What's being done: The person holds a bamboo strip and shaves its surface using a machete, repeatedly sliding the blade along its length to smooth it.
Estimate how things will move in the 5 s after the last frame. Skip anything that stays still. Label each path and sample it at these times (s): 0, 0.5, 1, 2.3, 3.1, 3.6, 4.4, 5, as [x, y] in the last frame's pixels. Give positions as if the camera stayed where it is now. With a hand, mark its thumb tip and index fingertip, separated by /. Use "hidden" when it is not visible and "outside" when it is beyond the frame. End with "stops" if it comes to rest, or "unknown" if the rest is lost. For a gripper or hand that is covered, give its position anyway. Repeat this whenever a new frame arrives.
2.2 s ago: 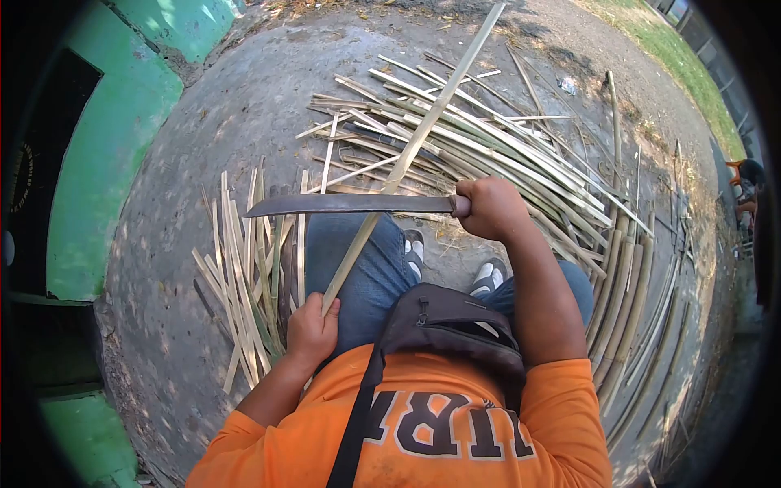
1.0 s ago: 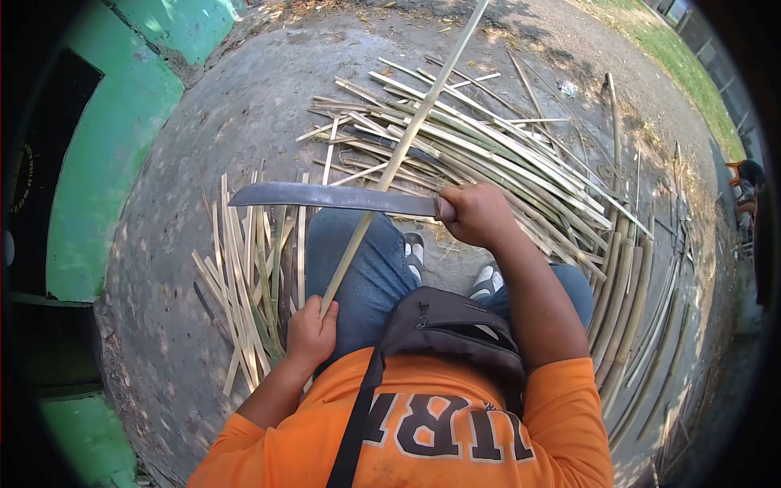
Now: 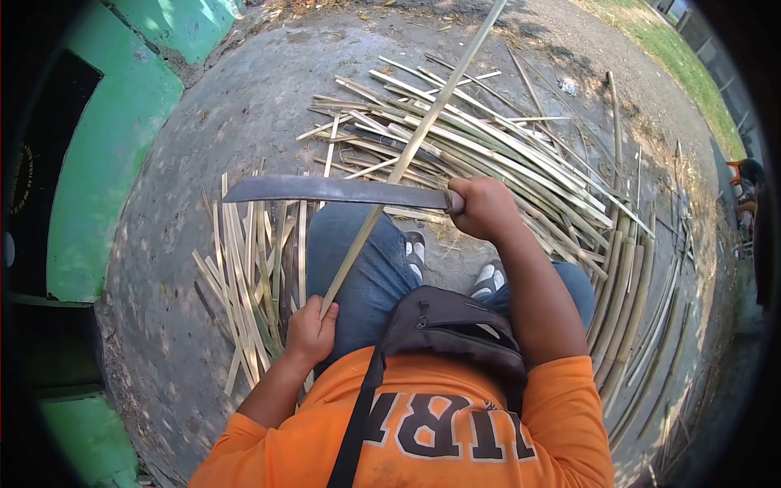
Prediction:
machete with wooden handle: [347, 192] [341, 221] [341, 212] [360, 196] [350, 202] [357, 203] [348, 198] [349, 195]
long thin bamboo strip: [416, 139] [418, 141] [419, 139] [423, 142] [416, 152] stops
left hand: [335, 304]/[326, 312] [333, 304]/[326, 312] [334, 304]/[326, 312] [328, 318]/[315, 318] [320, 312]/[312, 319] stops

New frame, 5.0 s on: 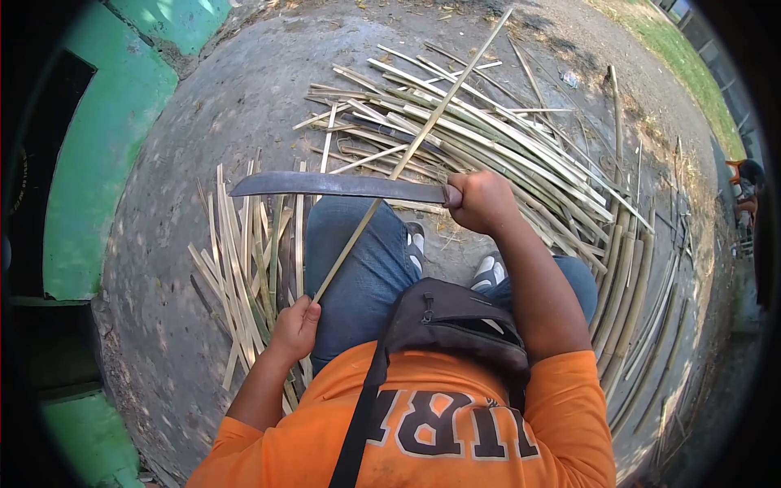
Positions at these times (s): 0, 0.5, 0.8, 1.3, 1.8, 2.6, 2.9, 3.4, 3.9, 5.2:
machete with wooden handle: [349, 185] [350, 186] [351, 189] [351, 188] [340, 207] [335, 212] [335, 214] [337, 198] [334, 194] [342, 206]
long thin bamboo strip: [417, 142] [423, 132] [424, 129] [420, 125] [416, 128] [413, 130] [412, 132] [407, 130] [409, 130] [409, 136]
right hand: [453, 197]/[459, 195] [454, 214]/[462, 202] [456, 214]/[462, 199] [458, 210]/[464, 201] [442, 210]/[451, 206] [436, 213]/[445, 209] [435, 216]/[445, 211] [443, 202]/[449, 199] [439, 206]/[446, 204] [447, 212]/[451, 207]

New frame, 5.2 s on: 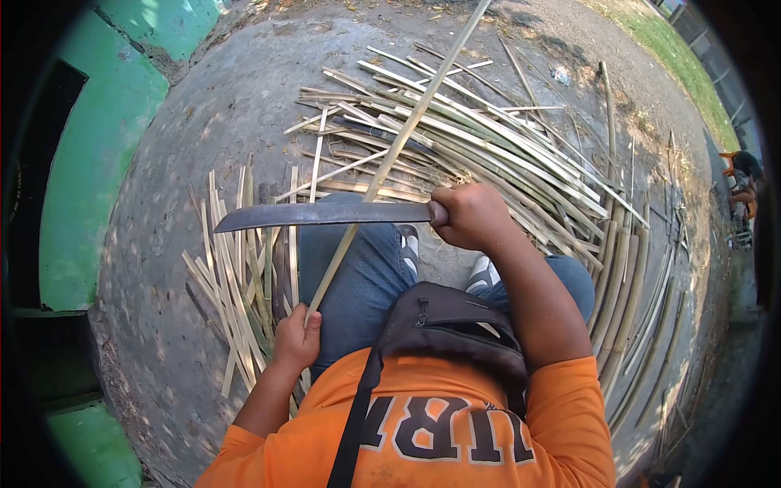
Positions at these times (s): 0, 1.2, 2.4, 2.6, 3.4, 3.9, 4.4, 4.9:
machete with wooden handle: [334, 212] [340, 189] [360, 142] [350, 158] [330, 209] [331, 202] [339, 182] [341, 185]
right hand: [441, 215]/[444, 210] [444, 195]/[452, 197] [454, 181]/[464, 183] [450, 196]/[458, 195] [436, 206]/[441, 203] [434, 207]/[440, 207] [441, 197]/[450, 203] [442, 205]/[447, 207]

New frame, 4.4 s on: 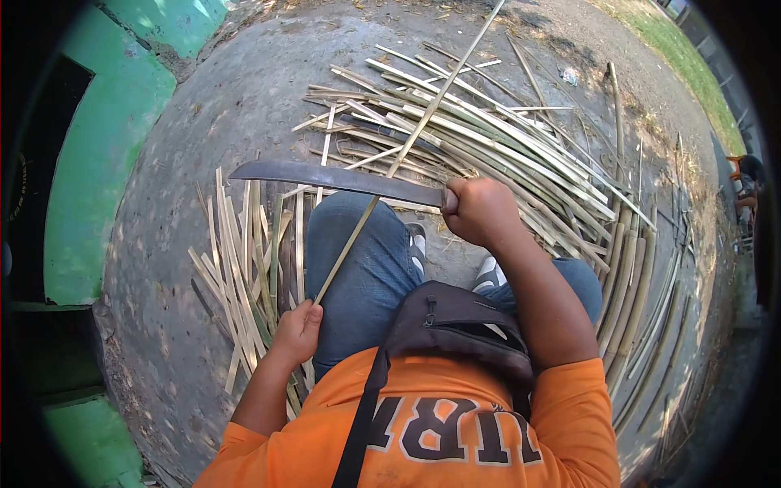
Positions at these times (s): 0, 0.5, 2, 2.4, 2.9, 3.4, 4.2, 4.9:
machete with wooden handle: [347, 179] [348, 182] [351, 182] [359, 179] [351, 168] [340, 198] [353, 175] [338, 176]
right hand: [449, 196]/[459, 202] [451, 204]/[455, 206] [451, 189]/[456, 193] [458, 187]/[467, 193] [447, 190]/[455, 195] [444, 204]/[451, 202] [453, 173]/[461, 176] [441, 194]/[447, 190]

